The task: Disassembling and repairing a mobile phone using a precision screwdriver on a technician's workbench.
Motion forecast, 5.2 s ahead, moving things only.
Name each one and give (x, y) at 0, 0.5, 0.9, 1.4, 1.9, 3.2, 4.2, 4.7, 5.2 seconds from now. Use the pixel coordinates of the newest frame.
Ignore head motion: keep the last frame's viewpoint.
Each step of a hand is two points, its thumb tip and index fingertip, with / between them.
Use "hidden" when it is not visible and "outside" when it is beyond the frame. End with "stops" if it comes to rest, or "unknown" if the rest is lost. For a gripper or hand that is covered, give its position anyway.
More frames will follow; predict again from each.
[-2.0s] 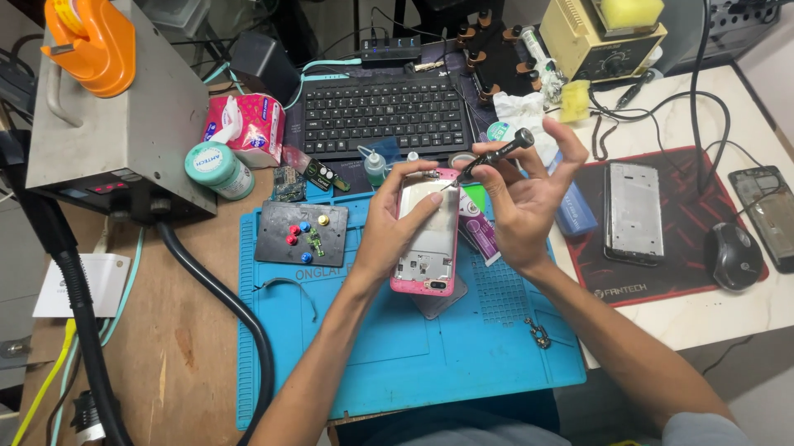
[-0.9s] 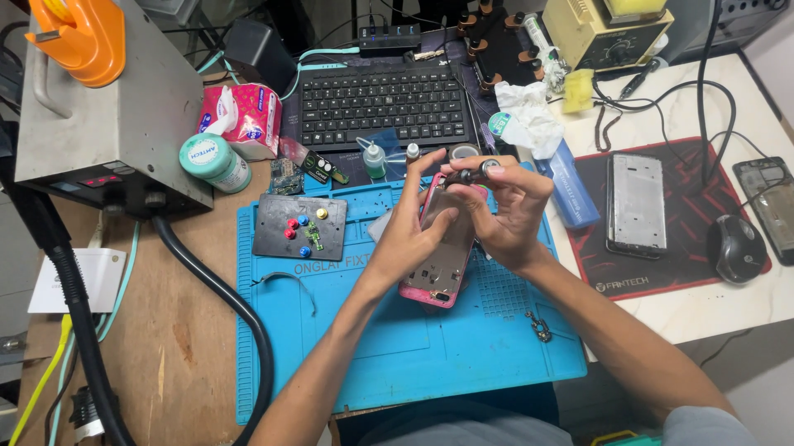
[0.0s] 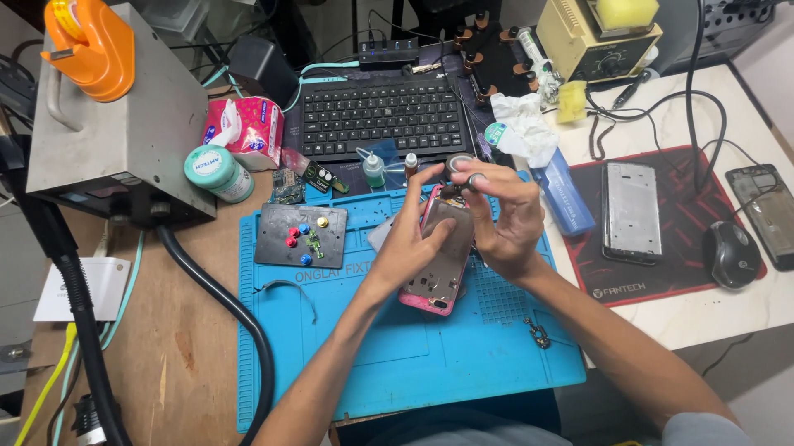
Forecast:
opened pink smartphone: (442, 250) (440, 251) (441, 251) (420, 238) (419, 228) (414, 225) (417, 225) stops
black precision screwdriver: (462, 187) (463, 185) (467, 188) (457, 186) (494, 171) (473, 162) (471, 168) (470, 160) (472, 160)
left hand: (453, 219)/(444, 161) (451, 218)/(443, 161) (453, 219)/(441, 160) (432, 207)/(423, 149) (436, 194)/(434, 138) (434, 191)/(438, 183) (428, 182)/(436, 191) (431, 184)/(442, 191) (434, 188)/(438, 178)
right hand: (460, 188)/(474, 185) (467, 185)/(483, 182) (470, 188)/(491, 183) (444, 194)/(497, 160) (472, 179)/(495, 157) (456, 169)/(471, 150) (456, 168)/(459, 141) (455, 163)/(459, 139) (451, 165)/(461, 148)

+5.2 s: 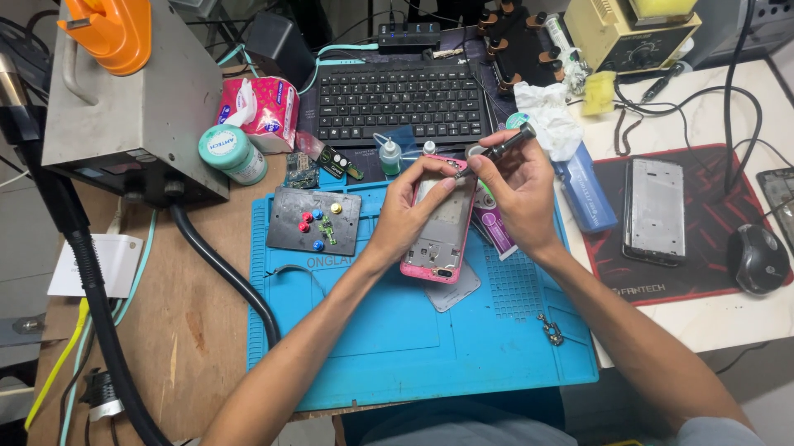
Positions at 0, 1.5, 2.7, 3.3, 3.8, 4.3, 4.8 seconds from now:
left hand: (455, 179)/(459, 169) (444, 173)/(445, 172) (445, 176)/(436, 151) (444, 178)/(435, 149) (450, 184)/(443, 155) (446, 183)/(440, 156) (441, 180)/(433, 151)
right hand: (473, 156)/(484, 138) (475, 153)/(486, 141) (483, 155)/(504, 115) (483, 162)/(514, 140) (495, 161)/(506, 150) (501, 154)/(535, 149) (474, 162)/(514, 134)

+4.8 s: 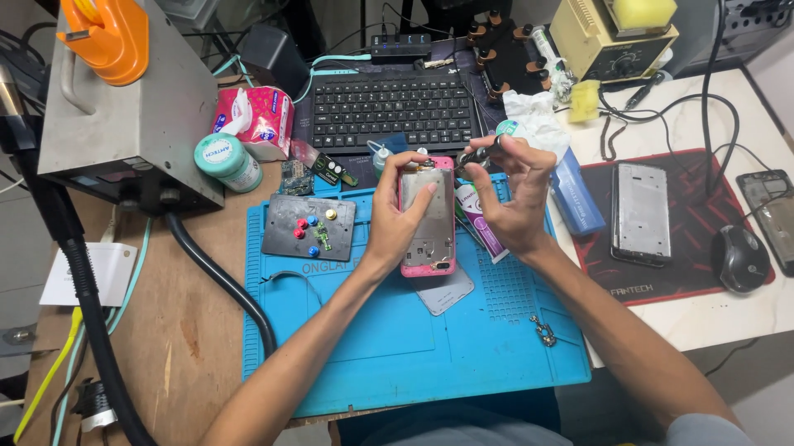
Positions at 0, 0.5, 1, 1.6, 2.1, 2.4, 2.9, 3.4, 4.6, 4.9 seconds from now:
black precision screwdriver: (479, 154) (486, 166) (479, 176) (472, 171) (469, 167) (470, 163) (467, 170) (465, 177) (471, 175) (472, 175)
left hand: (434, 185)/(426, 156) (438, 186)/(431, 165) (450, 186)/(441, 184) (456, 184)/(448, 187) (454, 182)/(446, 188) (456, 186)/(450, 190) (453, 183)/(447, 187) (444, 184)/(438, 190) (453, 185)/(447, 186) (454, 186)/(449, 187)
right hand: (466, 166)/(503, 139) (469, 171)/(515, 160) (458, 182)/(504, 169) (459, 180)/(497, 161) (459, 177)/(486, 156) (471, 171)/(494, 146) (460, 177)/(486, 158) (448, 190)/(486, 168) (451, 186)/(494, 166) (457, 183)/(495, 167)

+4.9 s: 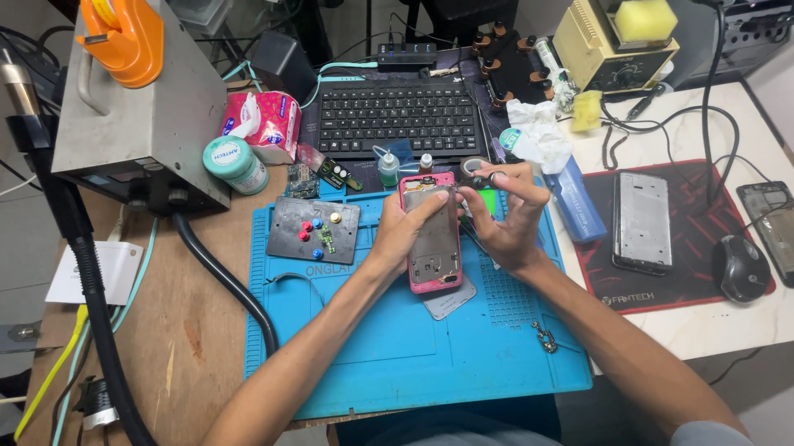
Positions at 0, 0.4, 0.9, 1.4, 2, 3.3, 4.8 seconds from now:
black precision screwdriver: (478, 181) (475, 178) (475, 173) (500, 141) (475, 157) (474, 161) (495, 150)
left hand: (460, 191)/(454, 193) (460, 188)/(454, 189) (454, 184)/(450, 186) (445, 212)/(424, 154) (464, 198)/(466, 194) (465, 195)/(463, 194) (459, 188)/(456, 190)
right hand: (463, 189)/(500, 173) (466, 187)/(497, 167) (469, 181)/(502, 154) (495, 153)/(540, 109) (469, 170)/(495, 120) (468, 170)/(494, 121) (487, 163)/(538, 125)

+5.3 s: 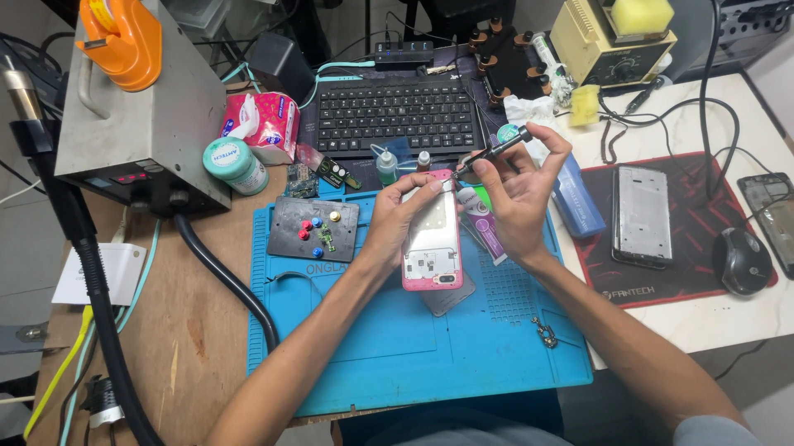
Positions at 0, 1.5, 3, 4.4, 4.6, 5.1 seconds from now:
opened pink smartphone: (431, 230) (416, 181) (411, 176) stops
black precision screwdriver: (494, 150) (476, 165) (462, 194) stops
left hand: (451, 186)/(450, 186) (399, 156)/(382, 139) (425, 184)/(383, 147) (423, 183)/(376, 148) stops
right hand: (483, 163)/(536, 127) (484, 161)/(497, 136) (452, 205)/(495, 186) (444, 201)/(477, 181) stops

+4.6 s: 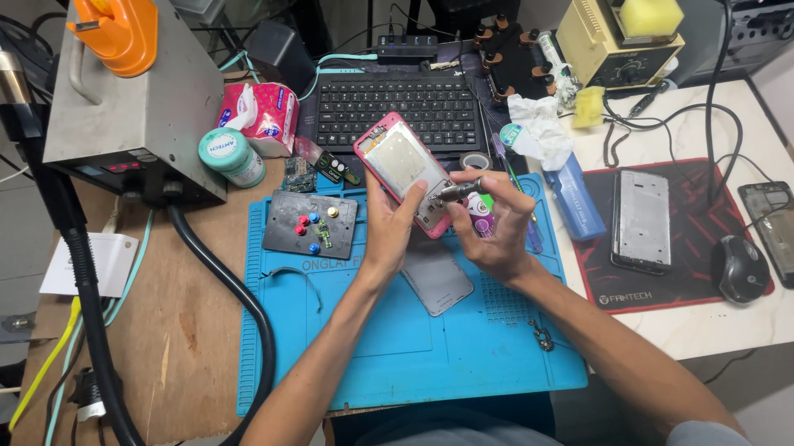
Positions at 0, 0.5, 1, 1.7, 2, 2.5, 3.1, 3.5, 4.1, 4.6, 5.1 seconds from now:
opened pink smartphone: (407, 173) (406, 175) (407, 176) (405, 176) (405, 176) (404, 177) (407, 178) (403, 178) (415, 193) (423, 200) (422, 199)
black precision screwdriver: (458, 191) (457, 193) (459, 198) (453, 195) (453, 193) (453, 194) (455, 198) (452, 198) (502, 150) (487, 151) (482, 156)
left hand: (421, 181)/(374, 143) (422, 181)/(373, 142) (425, 184)/(374, 143) (424, 183)/(371, 142) (426, 185)/(373, 142) (426, 186)/(374, 142) (425, 186)/(374, 144) (427, 187)/(375, 144) (425, 193)/(382, 137) (450, 189)/(452, 175) (449, 190)/(448, 179)
right hand: (447, 201)/(486, 181) (443, 199)/(482, 181) (443, 205)/(486, 186) (443, 204)/(478, 184) (441, 204)/(478, 181) (444, 204)/(479, 178) (441, 208)/(479, 188) (441, 208)/(476, 186) (489, 165)/(545, 128) (483, 164)/(532, 116) (471, 172)/(521, 124)

